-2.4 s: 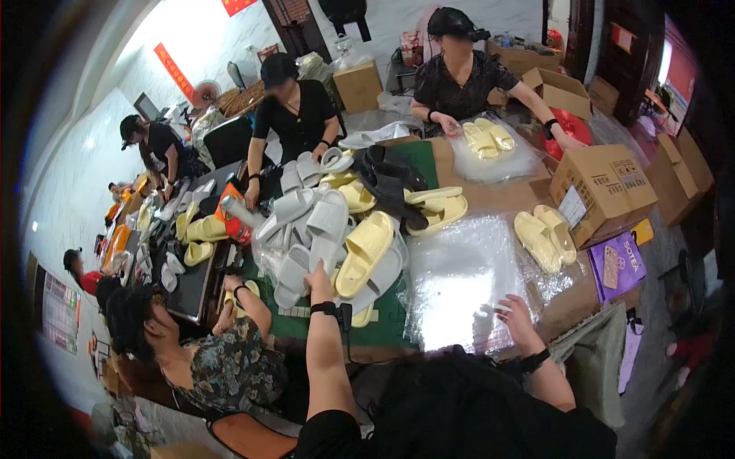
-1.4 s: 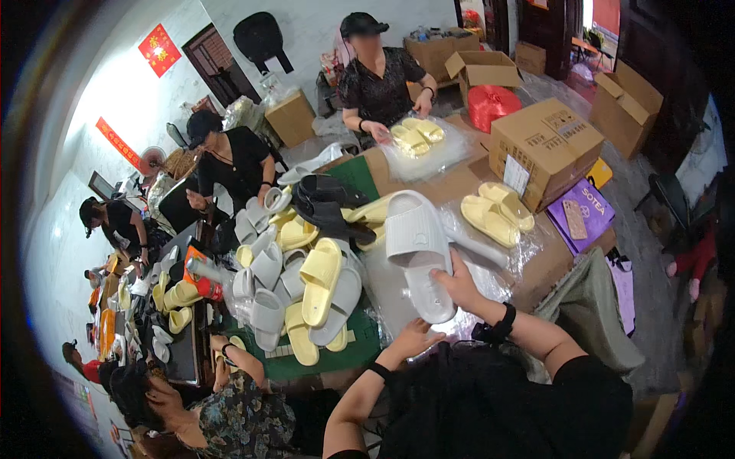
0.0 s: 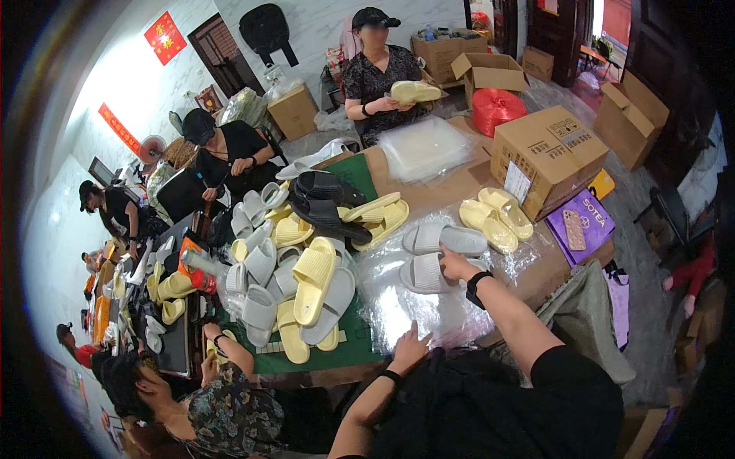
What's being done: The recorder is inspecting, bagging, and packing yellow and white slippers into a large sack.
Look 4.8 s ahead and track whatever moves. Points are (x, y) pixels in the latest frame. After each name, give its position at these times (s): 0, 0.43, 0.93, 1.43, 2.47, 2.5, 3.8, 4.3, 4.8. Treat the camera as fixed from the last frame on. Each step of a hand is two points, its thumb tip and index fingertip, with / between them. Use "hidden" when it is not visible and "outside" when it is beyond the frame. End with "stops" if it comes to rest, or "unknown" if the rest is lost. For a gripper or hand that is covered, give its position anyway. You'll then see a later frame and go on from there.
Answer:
pair of light grey slippers: (442, 257) (437, 289) (459, 340) (467, 316) (435, 249) (433, 249) (435, 279) (467, 218) (473, 200)
clear plastic bag: (425, 293) (425, 293) (425, 281) (419, 281) (421, 277) (418, 278) (438, 289) (467, 226) (477, 209)
left hand: (426, 347)/(432, 333) (427, 338)/(420, 318) (425, 327)/(426, 316) (416, 302)/(416, 292) (443, 323)/(415, 305) (426, 311)/(381, 295) (470, 326)/(473, 310) (446, 318)/(450, 310) (401, 320)/(406, 317)
right hand: (445, 271)/(440, 270) (455, 290)/(446, 279) (482, 337)/(472, 334) (478, 319)/(473, 313) (446, 279)/(453, 255) (444, 277)/(449, 253) (473, 285)/(468, 284) (492, 250)/(506, 228) (449, 270)/(447, 254)

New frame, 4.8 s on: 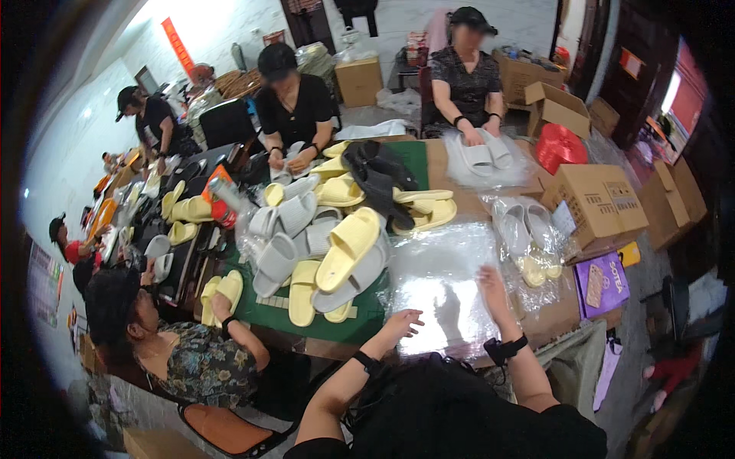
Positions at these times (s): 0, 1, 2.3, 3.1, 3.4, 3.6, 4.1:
pair of light grey slippers: (293, 216) (298, 228) (458, 288) (439, 286) (441, 288) (449, 288) (483, 325)
left hand: (417, 315)/(421, 313) (293, 239)/(291, 240) (440, 353)/(442, 344) (426, 348)/(429, 334) (425, 349)/(430, 335) (425, 350)/(430, 334) (423, 327)/(434, 307)
right hand: (479, 282)/(481, 266) (420, 335)/(419, 324) (491, 310)/(512, 296) (417, 306)/(427, 286) (421, 291)/(438, 285) (435, 288)/(449, 285) (498, 326)/(490, 314)

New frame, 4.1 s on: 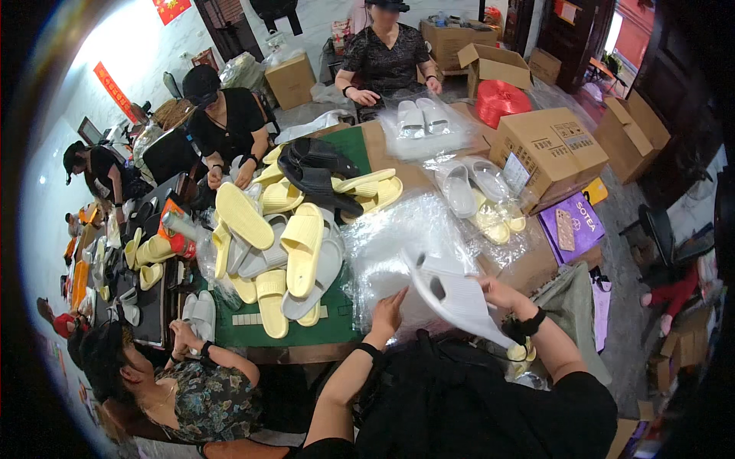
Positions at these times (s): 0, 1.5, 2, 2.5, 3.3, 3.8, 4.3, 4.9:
pair of light grey slippers: (454, 296) (429, 254) (410, 252) (456, 268) (483, 187) (484, 197) stops
pair of yellow slippers: (241, 221) (241, 221) (241, 221) (241, 221) (241, 221) (233, 223) (243, 217) (217, 198)
clear plastic bag: (408, 264) (425, 256) (408, 257) (452, 272) (485, 195) (490, 211) stops
left hand: (398, 310)/(404, 287) (407, 286)/(388, 264) (415, 296)/(415, 286) (462, 314)/(469, 305) (391, 285)/(396, 277) (265, 233)/(249, 232) (256, 226)/(255, 228) (218, 225)/(222, 215)
right hand: (472, 293)/(461, 282) (432, 263)/(437, 250) (419, 287)/(414, 279) (464, 275)/(448, 285) (507, 212)/(498, 212) (426, 286)/(423, 283) (405, 293)/(401, 294) (392, 295)/(388, 298)

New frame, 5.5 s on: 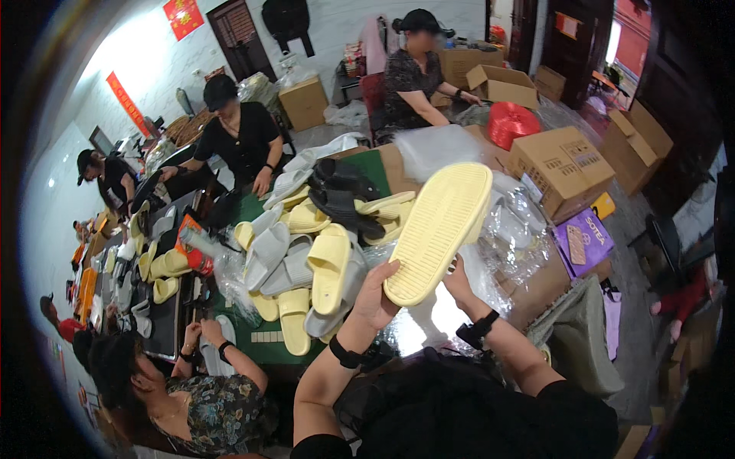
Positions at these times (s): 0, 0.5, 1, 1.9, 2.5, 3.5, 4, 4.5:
pair of yellow slippers: (439, 232) (450, 242) (426, 273) (447, 279) (449, 276) (475, 322) (473, 308) (467, 276)
clear plastic bag: (436, 308) (436, 308) (436, 308) (436, 308) (436, 308) (424, 285) (428, 284) (444, 284)
left hand: (394, 263)/(409, 255) (391, 271)/(406, 267) (436, 293)/(433, 267) (433, 343)/(434, 331) (430, 343)/(435, 329) (429, 299)/(428, 295) (443, 306)/(446, 292) (457, 315)/(468, 299)
right hand: (432, 269)/(451, 253) (476, 264)/(471, 266) (435, 298)/(432, 299) (442, 310)/(449, 293) (445, 280)/(445, 267) (482, 316)/(476, 315) (471, 313)/(471, 307) (472, 295)/(472, 282)

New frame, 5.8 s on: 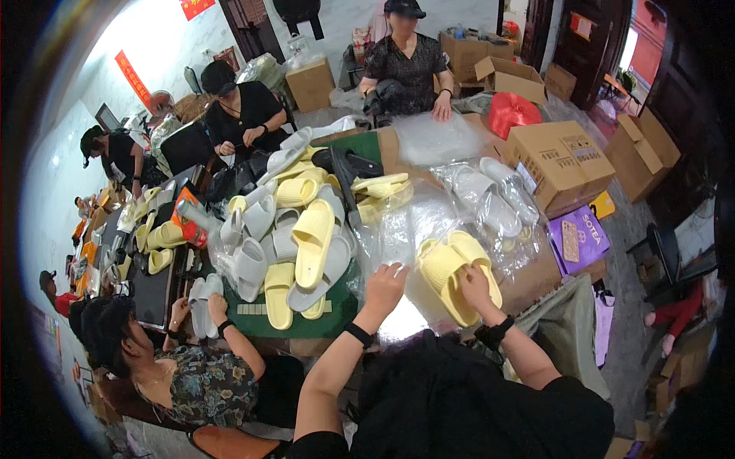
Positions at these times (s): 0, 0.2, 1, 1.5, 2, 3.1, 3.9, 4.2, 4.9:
pair of yellow slippers: (458, 273) (482, 273) (436, 310) (443, 307) (442, 307) (433, 250) (414, 254) (381, 263) (410, 244)
clear plastic bag: (388, 235) (410, 264) (419, 256) (416, 254) (417, 249) (421, 248) (417, 261) (392, 270) (413, 258)
left hand: (400, 277)/(406, 268) (404, 303)/(406, 298) (400, 308)/(401, 304) (398, 303)/(398, 300) (397, 257)/(396, 254) (440, 305)/(392, 273) (418, 325)/(421, 302) (402, 306)/(403, 287) (436, 304)/(435, 267)
right hand: (459, 272)/(462, 268) (490, 274)/(490, 269) (451, 309)/(440, 301) (455, 312)/(449, 304) (457, 306)/(443, 299) (441, 268)/(445, 257) (408, 265)/(416, 241) (384, 309)/(381, 295) (447, 258)/(431, 237)

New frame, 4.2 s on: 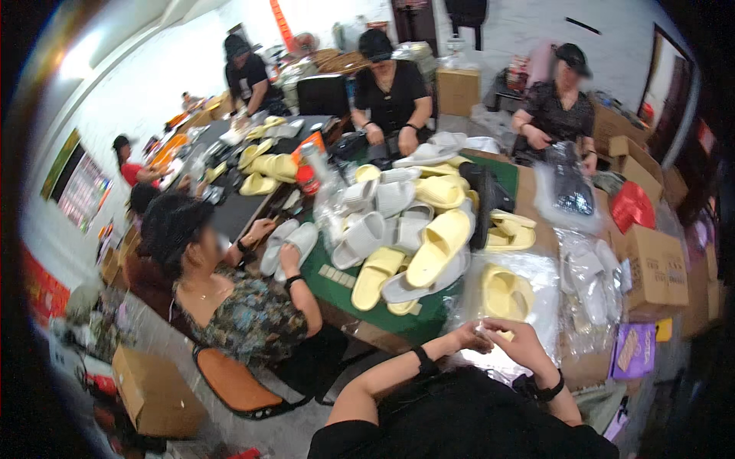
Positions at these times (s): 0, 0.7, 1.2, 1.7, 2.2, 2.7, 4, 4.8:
pair of yellow slippers: (505, 298) (525, 292) (612, 274) (604, 280) stops
clear plastic bag: (505, 308) (521, 305) (606, 281) (600, 289) stops
left hand: (489, 342)/(496, 324) (525, 354)/(541, 322) (523, 359)/(529, 355) (518, 364)/(525, 362) (499, 360)/(505, 356) (480, 360)/(486, 356) (486, 378)/(489, 376) (410, 263)/(393, 250)
right hand: (488, 340)/(487, 325) (548, 318)/(548, 294) (600, 306)/(600, 294) (559, 319)/(562, 298) (450, 391)/(433, 371) (418, 402)/(385, 387) (429, 405)/(415, 388) (466, 316)/(462, 315)

